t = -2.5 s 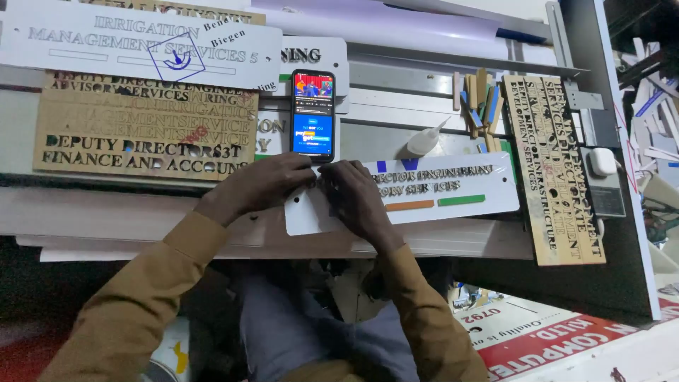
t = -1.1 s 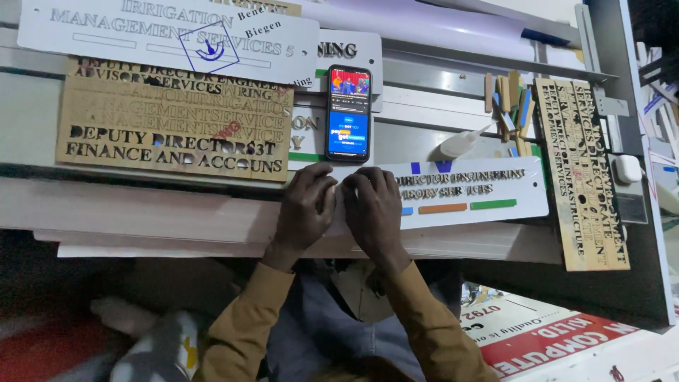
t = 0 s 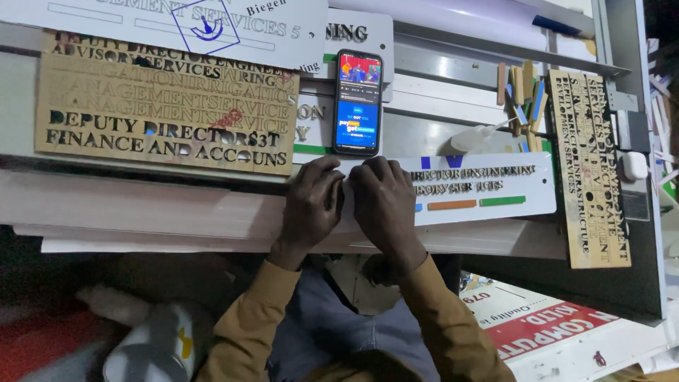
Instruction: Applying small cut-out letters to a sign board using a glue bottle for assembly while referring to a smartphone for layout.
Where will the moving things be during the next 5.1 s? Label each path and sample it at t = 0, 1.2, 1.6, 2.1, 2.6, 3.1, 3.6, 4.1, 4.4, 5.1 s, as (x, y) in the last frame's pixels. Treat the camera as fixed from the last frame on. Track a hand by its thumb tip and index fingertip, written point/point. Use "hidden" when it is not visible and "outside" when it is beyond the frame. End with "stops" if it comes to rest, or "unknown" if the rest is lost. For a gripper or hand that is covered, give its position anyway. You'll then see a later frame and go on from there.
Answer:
white sign board with raised letters and colored stripes: (437, 192) (444, 194) (445, 195) (445, 195) (448, 198) (449, 197) (448, 197) (450, 196) stops
left hand: (339, 178)/(343, 179) (341, 179)/(346, 181) (340, 180)/(347, 180) (341, 180)/(346, 182) (341, 182)/(347, 182) (354, 185)/(356, 179) (350, 185)/(357, 179) stops
right hand: (353, 182)/(352, 180) (353, 186)/(356, 185) (362, 183)/(359, 184) (355, 183)/(355, 183) (383, 189)/(381, 193) (381, 221)/(370, 217) (372, 182)/(367, 182) (370, 178)/(359, 177) (370, 178)/(362, 179) (372, 179)/(365, 181)

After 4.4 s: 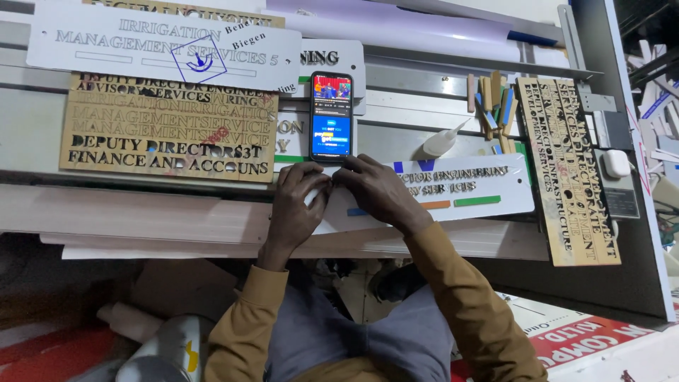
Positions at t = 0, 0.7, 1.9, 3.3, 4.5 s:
right hand: (341, 180)/(334, 181) (342, 180)/(336, 183) (343, 178)/(333, 180) (346, 185)/(342, 184) (354, 186)/(344, 183)

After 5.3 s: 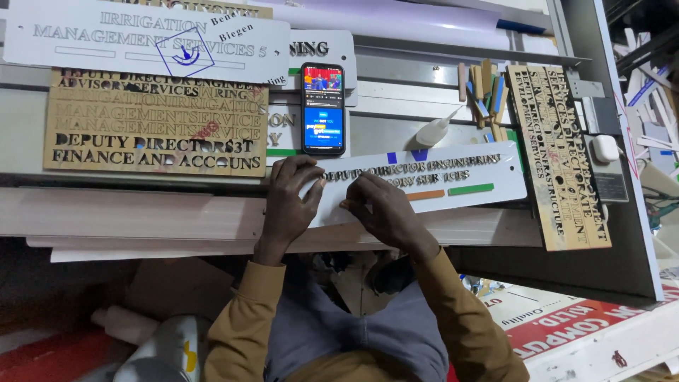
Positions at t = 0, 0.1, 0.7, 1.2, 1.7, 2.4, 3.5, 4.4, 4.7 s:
right hand: (347, 203)/(350, 199) (349, 192)/(347, 190) (333, 177)/(336, 171) (342, 171)/(338, 167) (341, 171)/(330, 178) (342, 171)/(332, 178) (340, 169)/(337, 174) (362, 197)/(357, 194) (360, 191)/(352, 186)

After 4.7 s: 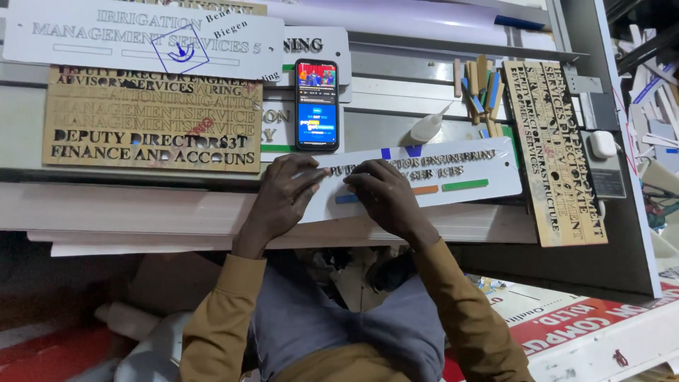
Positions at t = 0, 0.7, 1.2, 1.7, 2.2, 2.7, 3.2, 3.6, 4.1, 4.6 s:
left hand: (317, 183)/(327, 174) (325, 171)/(328, 170) (329, 171)/(322, 180) (324, 176)/(321, 180) (322, 176)/(319, 180) (326, 177)/(320, 181) (335, 178)/(327, 175) (345, 179)/(345, 171) stops
right hand: (354, 186)/(345, 182) (359, 179)/(356, 174) (350, 166)/(345, 163) (343, 168)/(347, 168) (348, 158)/(347, 159) (354, 148)/(355, 147) (375, 184)/(367, 174) (369, 165)/(362, 159) stops

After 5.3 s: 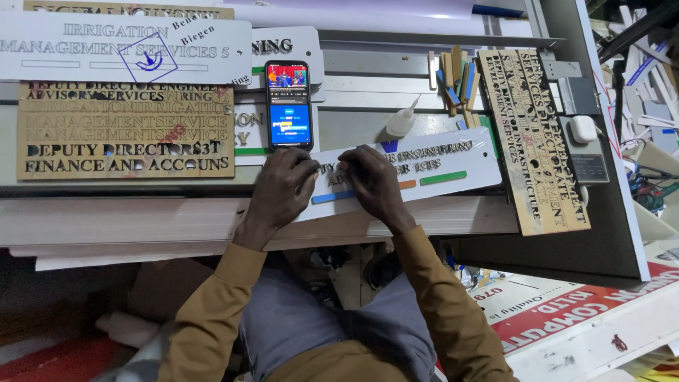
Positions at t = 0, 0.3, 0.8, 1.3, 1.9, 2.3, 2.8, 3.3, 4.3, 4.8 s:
white glue bottle: (401, 122) (401, 122) (401, 122) (397, 124) (364, 184) (356, 189) (354, 189) (352, 188) (352, 189) (371, 183)
right hand: (344, 162)/(338, 158) (343, 163)/(338, 158) (382, 138)/(379, 133) (383, 125)/(392, 103) (351, 183)/(361, 167) (345, 187)/(350, 173) (343, 188)/(348, 175) (342, 187)/(346, 174) (340, 188)/(345, 176) (357, 184)/(375, 173)

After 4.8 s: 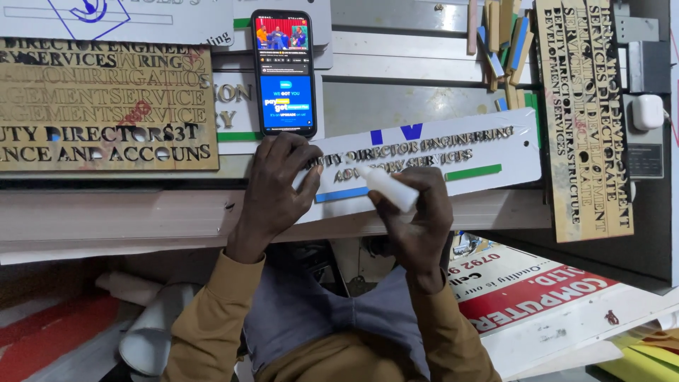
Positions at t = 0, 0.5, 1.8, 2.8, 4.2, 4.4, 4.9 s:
white glue bottle: (389, 187) (402, 175) (398, 97) stops
right hand: (374, 191)/(397, 179) (388, 181)/(419, 174) (393, 109)/(403, 78) (354, 160)/(353, 152) stops

